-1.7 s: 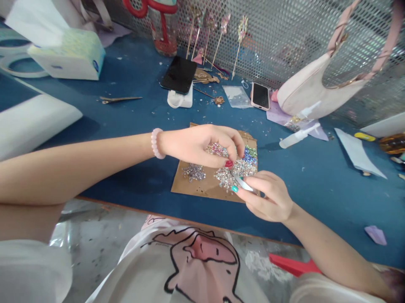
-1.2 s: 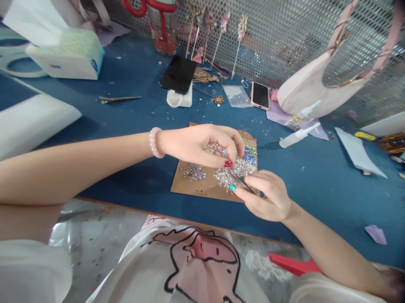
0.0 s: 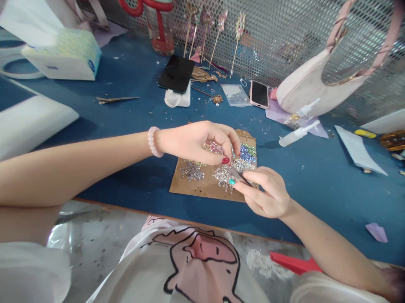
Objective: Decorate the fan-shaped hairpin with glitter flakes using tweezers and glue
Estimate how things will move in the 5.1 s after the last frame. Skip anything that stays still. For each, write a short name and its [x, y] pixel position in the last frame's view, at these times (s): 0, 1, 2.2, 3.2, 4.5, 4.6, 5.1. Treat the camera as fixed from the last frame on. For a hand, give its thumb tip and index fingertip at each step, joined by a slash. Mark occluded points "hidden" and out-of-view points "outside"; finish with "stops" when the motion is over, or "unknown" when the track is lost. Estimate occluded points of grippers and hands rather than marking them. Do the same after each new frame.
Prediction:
metal tweezers: [242, 178] [246, 173] [245, 171] [242, 168] [242, 168] [242, 168] [248, 166]
left hand: [224, 159]/[227, 167] [229, 158]/[234, 164] [228, 153]/[233, 159] [228, 136]/[229, 146] [224, 144]/[234, 150] [221, 146]/[238, 152] [230, 155]/[235, 162]
right hand: [245, 187]/[235, 186] [248, 185]/[237, 183] [248, 184]/[237, 181] [247, 182]/[235, 178] [248, 183]/[235, 179] [247, 183]/[236, 180] [257, 184]/[246, 175]

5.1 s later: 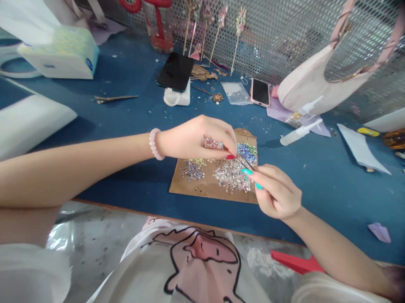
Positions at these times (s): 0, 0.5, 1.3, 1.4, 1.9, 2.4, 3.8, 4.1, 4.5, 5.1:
metal tweezers: [249, 166] [251, 161] [250, 162] [250, 162] [250, 160] [250, 160] [241, 173] stops
left hand: [230, 154]/[236, 161] [227, 149]/[238, 155] [229, 153]/[237, 156] [230, 153]/[237, 156] [229, 150]/[237, 154] [229, 150]/[236, 153] [223, 166]/[227, 167] [223, 166]/[225, 168] stops
right hand: [258, 184]/[247, 175] [262, 180]/[254, 168] [259, 180]/[254, 169] [258, 179]/[253, 168] [257, 177]/[252, 164] [256, 177]/[252, 164] [245, 190]/[242, 179] [245, 191]/[240, 180] stops

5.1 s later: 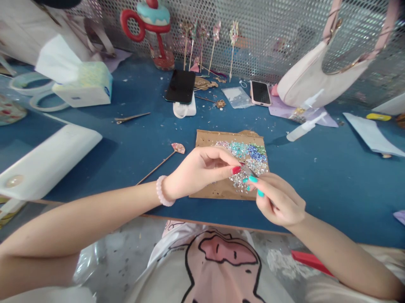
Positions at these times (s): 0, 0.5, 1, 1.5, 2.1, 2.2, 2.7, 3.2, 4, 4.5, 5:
left hand: [239, 170]/[242, 171] [239, 171]/[243, 173] [241, 173]/[243, 175] [241, 173]/[242, 177] [240, 175]/[243, 174] [240, 174]/[242, 175] [245, 179]/[245, 180] [242, 173]/[253, 178] [243, 175]/[254, 175] [241, 176]/[256, 176] [240, 175]/[252, 176]
right hand: [259, 191]/[257, 181] [259, 191]/[257, 182] [259, 193]/[255, 183] [259, 193]/[255, 183] [258, 193]/[254, 183] [257, 193]/[253, 183] [251, 197]/[246, 188] [254, 194]/[249, 186] stops

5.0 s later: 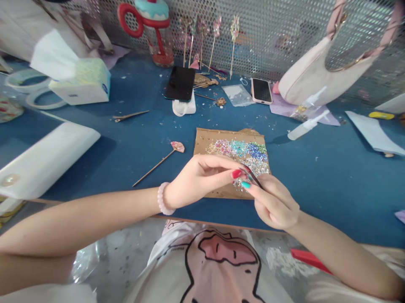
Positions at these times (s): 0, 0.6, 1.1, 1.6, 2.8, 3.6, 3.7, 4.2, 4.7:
metal tweezers: [254, 178] [251, 185] [254, 181] [253, 180] [254, 175] [250, 170] [247, 171] [245, 173] [256, 179]
left hand: [240, 174]/[253, 175] [240, 174]/[243, 179] [238, 172]/[240, 177] [239, 173]/[242, 175] [238, 168]/[237, 172] [234, 167]/[237, 159] [234, 167]/[235, 160] [229, 167]/[232, 167] [223, 146]/[218, 162]
right hand: [254, 194]/[252, 187] [248, 192]/[240, 191] [253, 192]/[243, 189] [253, 193]/[241, 189] [256, 192]/[250, 183] [258, 186]/[246, 177] [257, 188]/[243, 180] [256, 190]/[241, 182] [260, 188]/[251, 173]

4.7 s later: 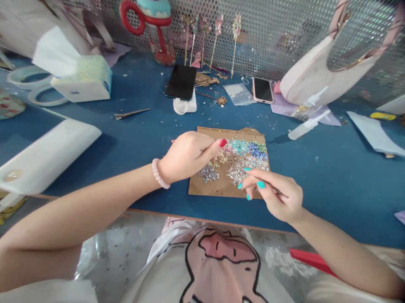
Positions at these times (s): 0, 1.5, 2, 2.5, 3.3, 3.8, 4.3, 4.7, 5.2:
metal tweezers: [256, 178] [250, 178] [251, 178] [250, 179] [249, 181] [244, 183] stops
pink fan-shaped hairpin: [166, 156] [166, 156] [166, 156] [166, 156] [166, 156] [168, 157] [169, 159] [170, 160] [183, 147]
left hand: [224, 144]/[218, 160] [230, 157]/[232, 163] [227, 161]/[233, 166] [225, 162]/[231, 167] [221, 162]/[228, 169] [216, 144]/[213, 154] unknown
right hand: [260, 186]/[251, 171] [260, 187]/[247, 175] [260, 187]/[248, 176] [258, 188]/[247, 177] [258, 189]/[245, 178] [253, 193]/[240, 188] [250, 193]/[237, 190] [250, 194]/[237, 192] [250, 197]/[237, 193]

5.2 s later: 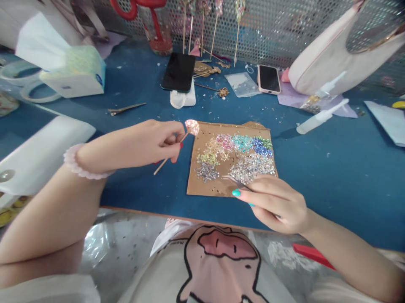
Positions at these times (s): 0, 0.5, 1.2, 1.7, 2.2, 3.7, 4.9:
metal tweezers: [246, 187] [243, 184] [240, 186] [239, 186] [239, 187] [239, 192] [281, 173]
pink fan-shaped hairpin: [178, 145] [206, 165] [208, 166] [207, 167] [207, 167] [208, 174] [211, 194]
left hand: [177, 150]/[173, 153] [219, 172]/[219, 181] [214, 179]/[221, 181] [216, 181]/[218, 183] [215, 181]/[220, 183] [215, 184]/[216, 191] [223, 203]/[234, 193]
right hand: [252, 199]/[238, 196] [251, 198]/[239, 195] [248, 201]/[235, 195] [247, 201]/[234, 196] [247, 202]/[235, 196] [247, 204]/[232, 196] [271, 173]/[267, 174]

